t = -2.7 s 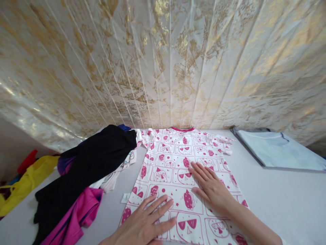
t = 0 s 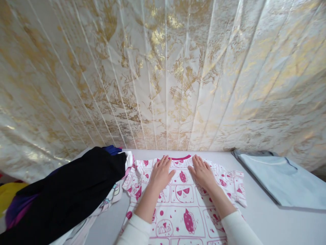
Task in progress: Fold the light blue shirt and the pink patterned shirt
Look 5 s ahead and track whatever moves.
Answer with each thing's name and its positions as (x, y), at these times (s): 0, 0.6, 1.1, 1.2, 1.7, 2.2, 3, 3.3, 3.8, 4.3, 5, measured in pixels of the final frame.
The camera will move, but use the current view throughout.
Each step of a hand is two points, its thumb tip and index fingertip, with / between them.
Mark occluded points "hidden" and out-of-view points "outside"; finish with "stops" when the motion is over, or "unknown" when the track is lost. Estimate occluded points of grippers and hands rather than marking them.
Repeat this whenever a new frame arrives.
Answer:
left hand: (173, 170)/(172, 159) (159, 166)/(157, 157) (172, 177)/(171, 165) (167, 175)/(166, 164) (160, 174)/(159, 164) (172, 190)/(173, 175) (178, 184)/(176, 170) (162, 169)/(160, 158) (136, 171)/(142, 161) (139, 160)/(139, 159) (141, 162)/(138, 159)
right hand: (191, 167)/(193, 158) (190, 167)/(193, 158) (183, 181)/(184, 168) (195, 180)/(197, 169) (208, 178)/(211, 167) (197, 180)/(197, 168) (188, 168)/(191, 158) stops

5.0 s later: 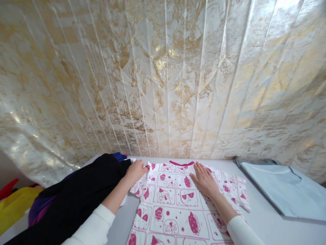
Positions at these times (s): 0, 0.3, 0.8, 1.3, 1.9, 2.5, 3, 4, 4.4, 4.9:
left hand: (145, 168)/(142, 166) (130, 171)/(135, 166) (174, 177)/(172, 167) (164, 175)/(164, 165) (168, 185)/(166, 173) (175, 178)/(174, 167) (165, 177)/(164, 167) (166, 229)/(169, 205) (160, 226)/(162, 203) outside
right hand: (192, 174)/(195, 164) (191, 174)/(194, 165) (191, 173)/(193, 164) (193, 176)/(194, 166) (202, 195)/(204, 181) (185, 179)/(185, 168) (194, 178)/(195, 168) outside/(182, 214) (216, 230)/(214, 204) outside/(206, 240)

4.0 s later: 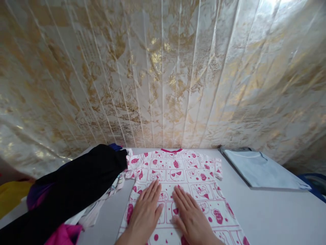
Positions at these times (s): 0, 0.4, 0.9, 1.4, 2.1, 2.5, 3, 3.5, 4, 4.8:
pink patterned white shirt: (176, 197) (176, 197) (176, 197) (176, 197) (179, 203) (179, 205) stops
left hand: (161, 204)/(163, 186) (155, 202)/(157, 185) (152, 243)/(157, 214) outside/(169, 233) outside outside outside outside outside outside
right hand: (176, 216)/(174, 193) (201, 202)/(200, 183) (195, 235)/(193, 207) (202, 235)/(197, 206) outside outside outside outside/(185, 222) (197, 229)/(190, 203) outside/(216, 222)

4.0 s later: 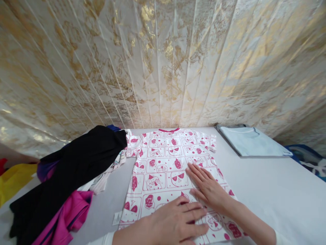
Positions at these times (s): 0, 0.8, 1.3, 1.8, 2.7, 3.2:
pink patterned white shirt: (176, 174) (176, 174) (176, 174) (175, 168) (174, 165) (174, 165)
left hand: outside/(207, 229) (208, 239)/(216, 231) (211, 222)/(222, 222) unknown
right hand: (192, 187)/(186, 170) (215, 203)/(207, 181) (203, 180)/(196, 165) (185, 140)/(184, 136) (186, 140)/(189, 134) (189, 140)/(194, 134)

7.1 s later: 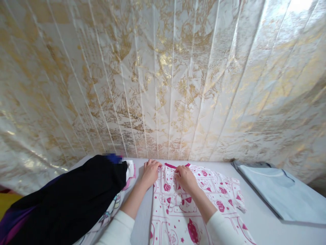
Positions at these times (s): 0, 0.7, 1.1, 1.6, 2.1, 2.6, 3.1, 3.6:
pink patterned white shirt: (194, 215) (194, 218) (198, 229) (198, 229) (198, 229) (199, 233) stops
left hand: (155, 169)/(162, 168) (159, 169)/(163, 169) (159, 173)/(166, 170) (163, 209)/(165, 192) (161, 197)/(163, 183) outside outside outside
right hand: (179, 174)/(176, 173) (183, 177)/(183, 173) (188, 197)/(188, 180) outside outside outside outside outside

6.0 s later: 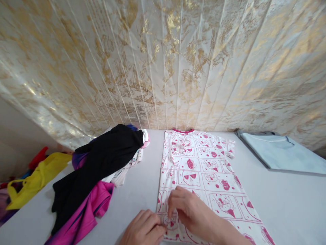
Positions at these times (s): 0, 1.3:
right hand: (183, 210)/(169, 216) (178, 244)/(171, 230)

